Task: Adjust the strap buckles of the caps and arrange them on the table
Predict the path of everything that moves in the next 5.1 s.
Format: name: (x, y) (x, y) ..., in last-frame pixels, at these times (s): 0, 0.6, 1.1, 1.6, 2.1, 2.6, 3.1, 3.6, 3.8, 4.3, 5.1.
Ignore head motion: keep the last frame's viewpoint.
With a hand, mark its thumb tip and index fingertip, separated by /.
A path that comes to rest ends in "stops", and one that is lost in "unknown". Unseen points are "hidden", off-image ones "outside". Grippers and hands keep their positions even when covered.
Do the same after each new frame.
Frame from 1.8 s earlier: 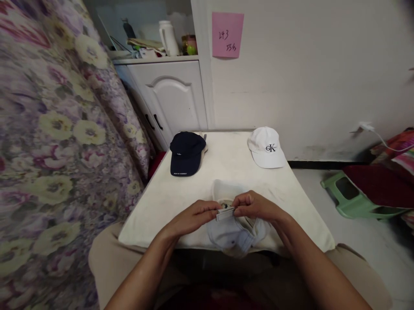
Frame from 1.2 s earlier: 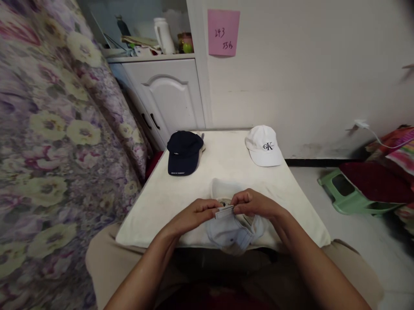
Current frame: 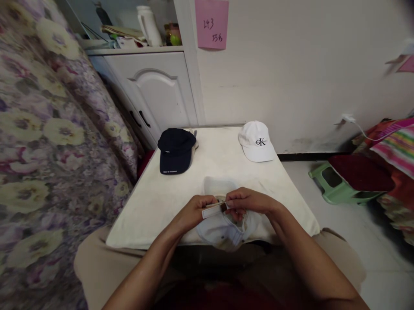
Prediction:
right hand: (227, 206)/(230, 213) (232, 206)/(235, 215) (233, 217)/(228, 214) (222, 212)/(225, 212) (224, 214)/(228, 214) (227, 209)/(228, 211) (226, 209)/(229, 208) (225, 208)/(227, 208) (225, 207)/(225, 206) (223, 206)/(223, 199) (223, 204)/(224, 203)

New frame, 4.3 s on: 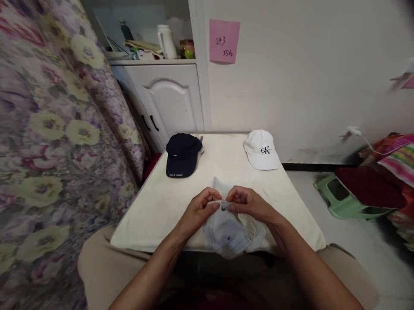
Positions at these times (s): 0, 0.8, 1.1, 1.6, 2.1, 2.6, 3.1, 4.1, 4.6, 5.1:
light blue baseball cap: (232, 226) (234, 229) (234, 227) (225, 227) stops
left hand: (221, 203)/(220, 200) (225, 216)/(226, 205) (224, 216)/(225, 202) (222, 211)/(224, 201) (223, 214)/(224, 203) (223, 210)/(224, 203) (222, 209)/(222, 202) (224, 212)/(225, 205) (222, 210)/(223, 203) (223, 215)/(225, 205)

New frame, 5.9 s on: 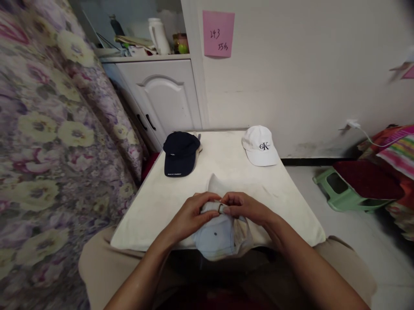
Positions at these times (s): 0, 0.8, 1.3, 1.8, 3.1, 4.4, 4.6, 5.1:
light blue baseball cap: (223, 228) (227, 231) (227, 232) (227, 231) (228, 230) (230, 242) (234, 239) (232, 225)
left hand: (218, 213)/(222, 201) (223, 211)/(221, 215) (225, 215)/(221, 220) (229, 217)/(227, 219) (231, 213)/(220, 221) (210, 197)/(221, 185) (212, 192)/(219, 189) (203, 181)/(215, 184)
right hand: (223, 213)/(224, 210) (228, 215)/(231, 217) (230, 218)/(232, 218) (231, 217)/(233, 217) (237, 217)/(236, 216) (279, 203)/(253, 199) (270, 211)/(250, 206) (255, 189)/(246, 185)

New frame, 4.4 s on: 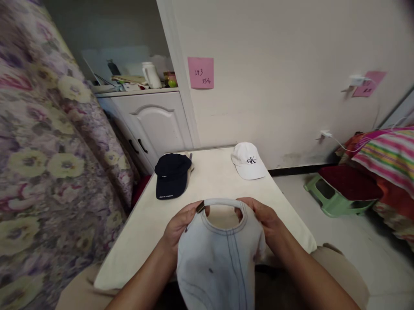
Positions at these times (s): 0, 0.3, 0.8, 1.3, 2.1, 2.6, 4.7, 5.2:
light blue baseball cap: (218, 258) (223, 256) (223, 243) (220, 227) (220, 224) (220, 223) (221, 233) (220, 233)
left hand: (198, 216)/(208, 204) (200, 211)/(206, 208) (194, 201)/(206, 203) (197, 196)/(202, 201) (197, 198)/(202, 197) (197, 196)/(206, 193) unknown
right hand: (259, 216)/(239, 214) (255, 224)/(238, 221) (242, 204)/(235, 201) (242, 194)/(236, 197) (242, 191)/(232, 194) (242, 185)/(230, 188) (236, 204)/(224, 206) (232, 206)/(218, 211)

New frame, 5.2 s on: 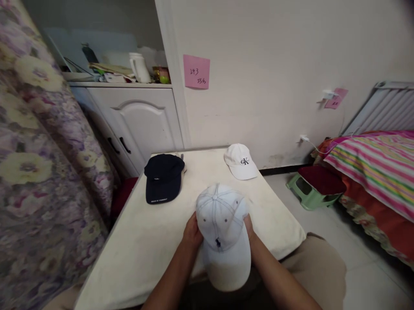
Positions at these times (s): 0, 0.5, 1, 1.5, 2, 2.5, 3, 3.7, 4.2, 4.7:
light blue baseball cap: (223, 233) (220, 233) (217, 236) (208, 218) (201, 157) (203, 162) (204, 162) (206, 162) stops
left hand: (206, 208)/(208, 208) (207, 212)/(209, 208) (203, 207)/(208, 205) (194, 200)/(202, 198) (194, 202)/(199, 202) (196, 204)/(198, 203) stops
right hand: (233, 205)/(220, 211) (242, 211)/(226, 215) (240, 267)/(239, 257) (238, 246)/(239, 235) (215, 171)/(216, 165) (218, 175)/(217, 171) (219, 176)/(216, 177) stops

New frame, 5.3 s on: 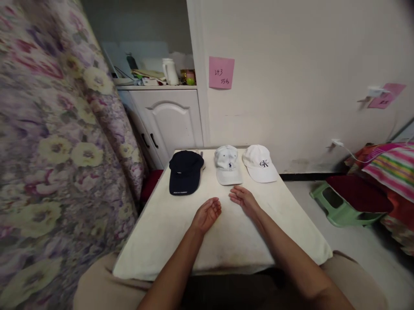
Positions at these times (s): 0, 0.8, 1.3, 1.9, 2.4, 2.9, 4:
navy baseball cap: (186, 171) (186, 171) (186, 171) (185, 165) (184, 143) (241, 196) (237, 215)
left hand: (215, 201)/(216, 199) (180, 202)/(181, 197) (177, 202)/(179, 197) (175, 182)/(176, 178) (182, 164)/(181, 157) (237, 225)/(235, 218) (217, 205)/(216, 196)
right hand: (235, 193)/(235, 188) (240, 212)/(238, 211) (240, 211)/(238, 210) (240, 211)/(238, 210) (241, 209)/(239, 209) (265, 195)/(255, 188) (270, 209)/(258, 198)

